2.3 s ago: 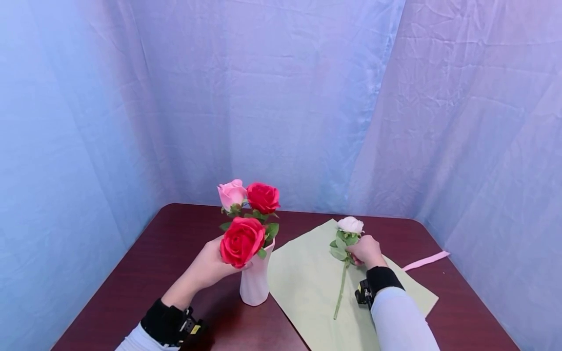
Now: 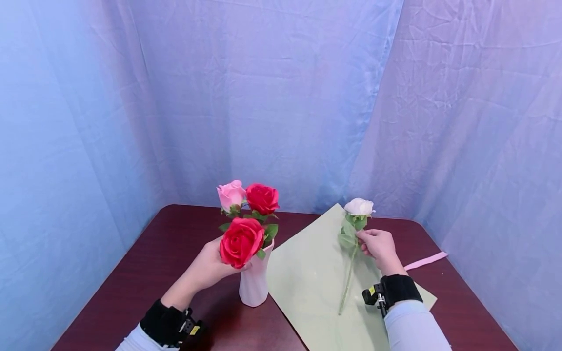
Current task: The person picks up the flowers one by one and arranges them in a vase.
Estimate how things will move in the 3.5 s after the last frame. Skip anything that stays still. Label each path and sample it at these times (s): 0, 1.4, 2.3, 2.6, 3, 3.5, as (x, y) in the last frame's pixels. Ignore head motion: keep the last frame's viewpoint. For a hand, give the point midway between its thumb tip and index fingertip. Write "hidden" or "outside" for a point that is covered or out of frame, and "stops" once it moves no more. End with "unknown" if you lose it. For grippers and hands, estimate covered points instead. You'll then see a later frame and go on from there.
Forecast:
white rose with green stem: (355, 244) (361, 232) (362, 210) (364, 203) (366, 198) (363, 193)
right hand: (358, 233) (366, 226) (369, 205) (373, 199) (375, 194) (371, 191)

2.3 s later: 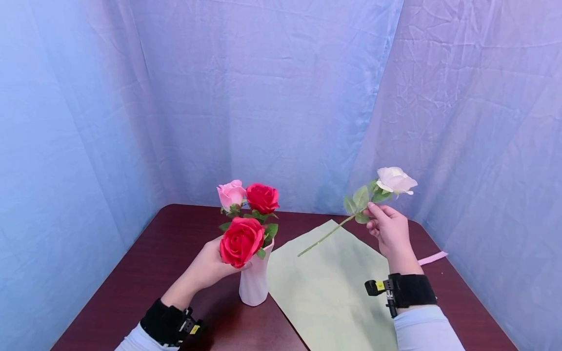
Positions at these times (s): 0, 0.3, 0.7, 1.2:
white rose with green stem: (362, 210) (364, 203) (366, 198) (363, 193)
right hand: (369, 205) (373, 199) (375, 194) (370, 191)

